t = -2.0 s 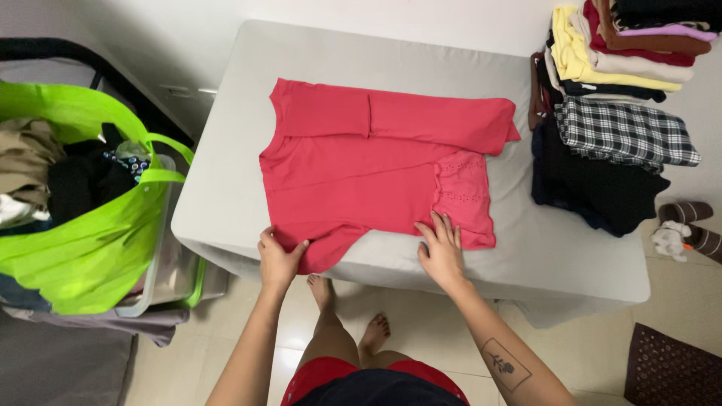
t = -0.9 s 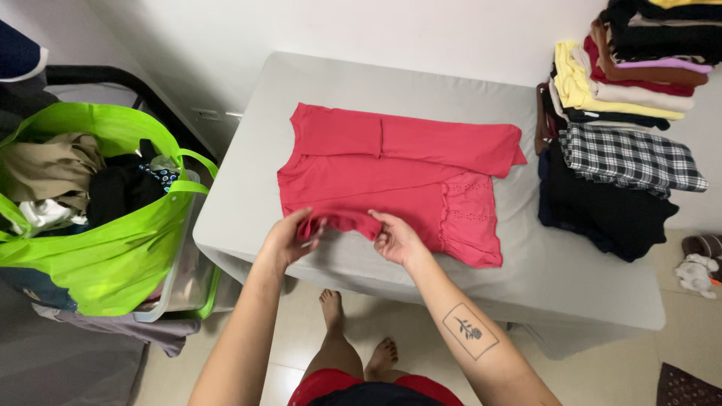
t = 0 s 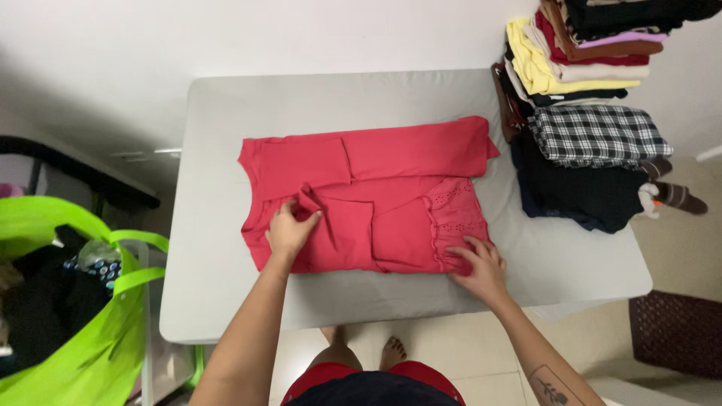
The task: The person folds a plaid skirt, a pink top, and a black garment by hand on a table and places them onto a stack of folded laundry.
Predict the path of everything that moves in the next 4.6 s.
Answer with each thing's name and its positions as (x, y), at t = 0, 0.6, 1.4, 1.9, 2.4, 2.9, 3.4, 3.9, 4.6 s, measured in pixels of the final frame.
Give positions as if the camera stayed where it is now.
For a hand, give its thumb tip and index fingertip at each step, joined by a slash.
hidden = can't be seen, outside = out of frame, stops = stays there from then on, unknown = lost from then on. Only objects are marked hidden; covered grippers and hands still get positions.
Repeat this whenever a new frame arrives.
pink long-sleeved top: (370, 197) (354, 195) (366, 178) (364, 184) stops
left hand: (319, 217)/(293, 205) (293, 181)/(301, 180) (271, 138)/(279, 133) (276, 232)/(249, 232) (265, 250)/(249, 239) (301, 194)/(268, 186) (276, 197)/(268, 193) (277, 183)/(246, 171) (254, 216)/(248, 209)
right hand: (452, 280)/(451, 251) (490, 234)/(490, 225) (479, 188)/(477, 183) (463, 210)/(466, 210) (479, 225)/(487, 213) (442, 196)/(438, 176) (475, 190)/(476, 189) (449, 185)/(453, 165) (413, 190)/(414, 181)

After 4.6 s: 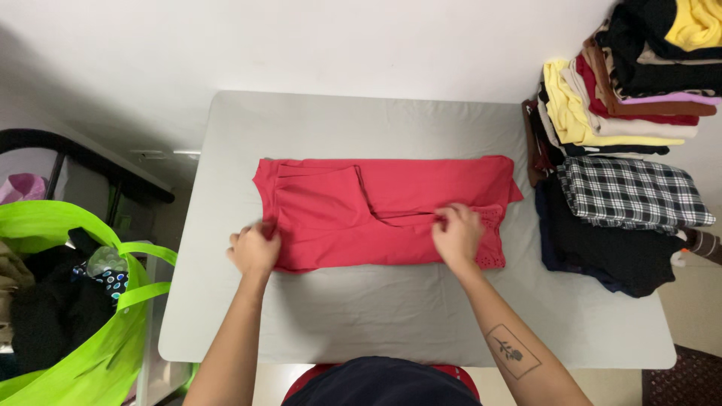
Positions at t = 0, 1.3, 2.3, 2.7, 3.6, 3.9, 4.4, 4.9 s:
left hand: (273, 237)/(267, 228) (271, 211)/(283, 206) (296, 253)/(297, 232) (356, 265)/(358, 241) (297, 226)/(280, 222) (286, 212)/(286, 229) (285, 204)/(287, 207) (276, 210)/(264, 197)
right hand: (438, 223)/(439, 214) (375, 224)/(375, 221) (374, 234)/(378, 219) (482, 237)/(489, 224) (354, 234)/(360, 238) (364, 218)/(361, 213) (375, 213)/(369, 219) (361, 232)/(366, 219)

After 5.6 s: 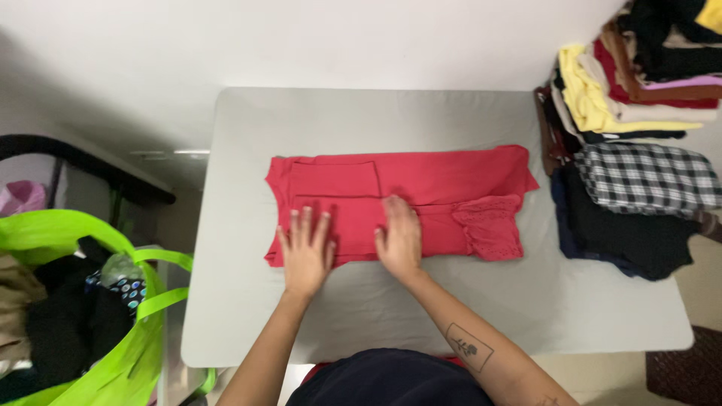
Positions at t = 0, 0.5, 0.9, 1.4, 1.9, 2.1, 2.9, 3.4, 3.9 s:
pink long-sleeved top: (397, 205) (400, 202) (401, 207) (401, 209) (397, 210) (396, 211) (391, 208) (360, 208) (362, 207)
left hand: (325, 239)/(316, 211) (318, 243)/(315, 229) (287, 232)/(253, 230) (330, 236)/(321, 211) (391, 256)/(381, 223) unknown
right hand: (378, 229)/(391, 198) (439, 227)/(455, 201) (459, 225)/(477, 203) (501, 207)/(519, 195) (504, 199)/(501, 197) (495, 196)/(492, 194) (471, 186)/(472, 184) (393, 216)/(410, 173) (442, 212)/(446, 199)

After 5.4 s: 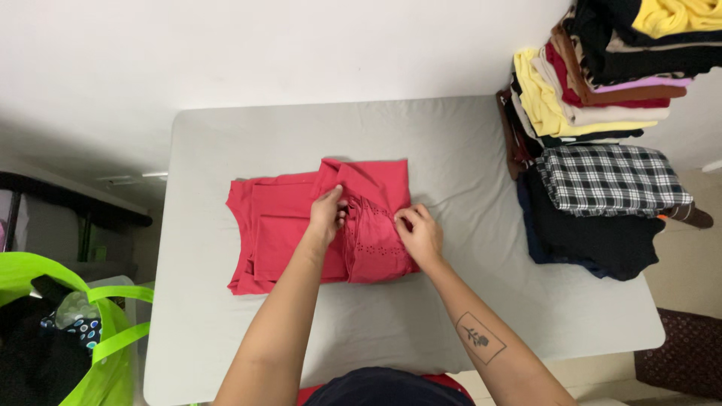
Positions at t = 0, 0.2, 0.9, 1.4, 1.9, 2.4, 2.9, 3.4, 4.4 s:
pink long-sleeved top: (324, 226) (326, 229) (327, 232) (323, 230) (323, 231) (324, 229) (325, 228) (330, 231) (365, 220)
left hand: (339, 186)/(344, 193) (351, 185)/(339, 182) (339, 184)/(338, 191) (334, 172)/(337, 178) (326, 195)/(305, 187) (327, 206)/(317, 190) (364, 241)/(360, 220) (273, 250)/(238, 247) (332, 213)/(326, 172)
right hand: (396, 217)/(398, 213) (396, 220)/(403, 201) (401, 224)/(403, 222) (403, 227)/(399, 223) (402, 225)/(399, 221) (385, 248)/(390, 223) (394, 249)/(393, 230) (348, 233)/(356, 204) (362, 234)/(365, 210)

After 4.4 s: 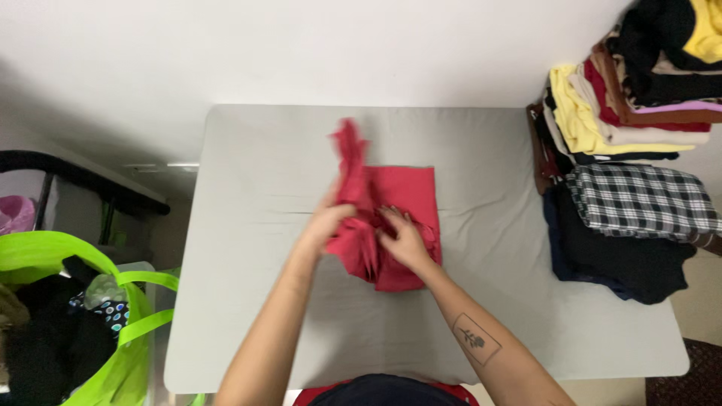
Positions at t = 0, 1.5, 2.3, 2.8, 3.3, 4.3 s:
pink long-sleeved top: (384, 220) (396, 226) stops
left hand: (353, 211)/(348, 170) (390, 257)/(375, 229) (394, 269)/(385, 240) (385, 243)/(375, 217) (386, 252)/(378, 224) (384, 253)/(377, 226)
right hand: (378, 233)/(382, 209) (372, 212)/(372, 198) (422, 169)/(425, 177) (384, 217)/(376, 197) (387, 221)/(375, 205) (379, 215)/(380, 205)

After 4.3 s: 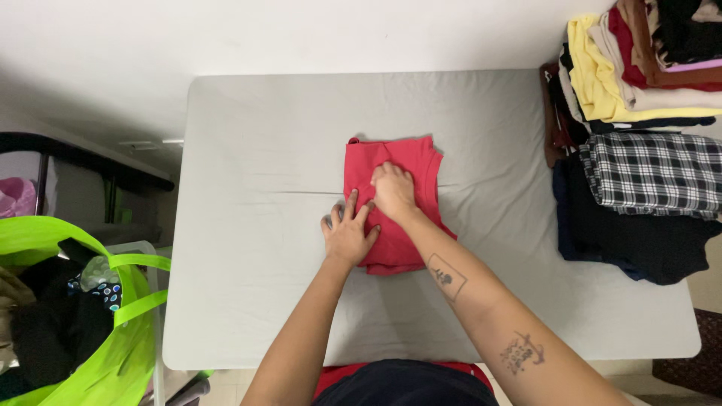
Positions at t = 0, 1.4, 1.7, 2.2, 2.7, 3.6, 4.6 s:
pink long-sleeved top: (393, 205) (395, 210) (396, 206) (394, 203) (411, 221) (679, 210) outside
left hand: (379, 232)/(372, 204) (360, 260)/(363, 255) (380, 216)/(376, 184) (369, 221)/(341, 205) (377, 235)/(384, 222) (536, 179)/(556, 183) (650, 183)/(653, 134)
right hand: (374, 192)/(375, 182) (443, 240)/(459, 217) (396, 203)/(414, 175) (419, 204)/(443, 195) (432, 220)/(414, 213) (645, 233)/(638, 205) (699, 152)/outside

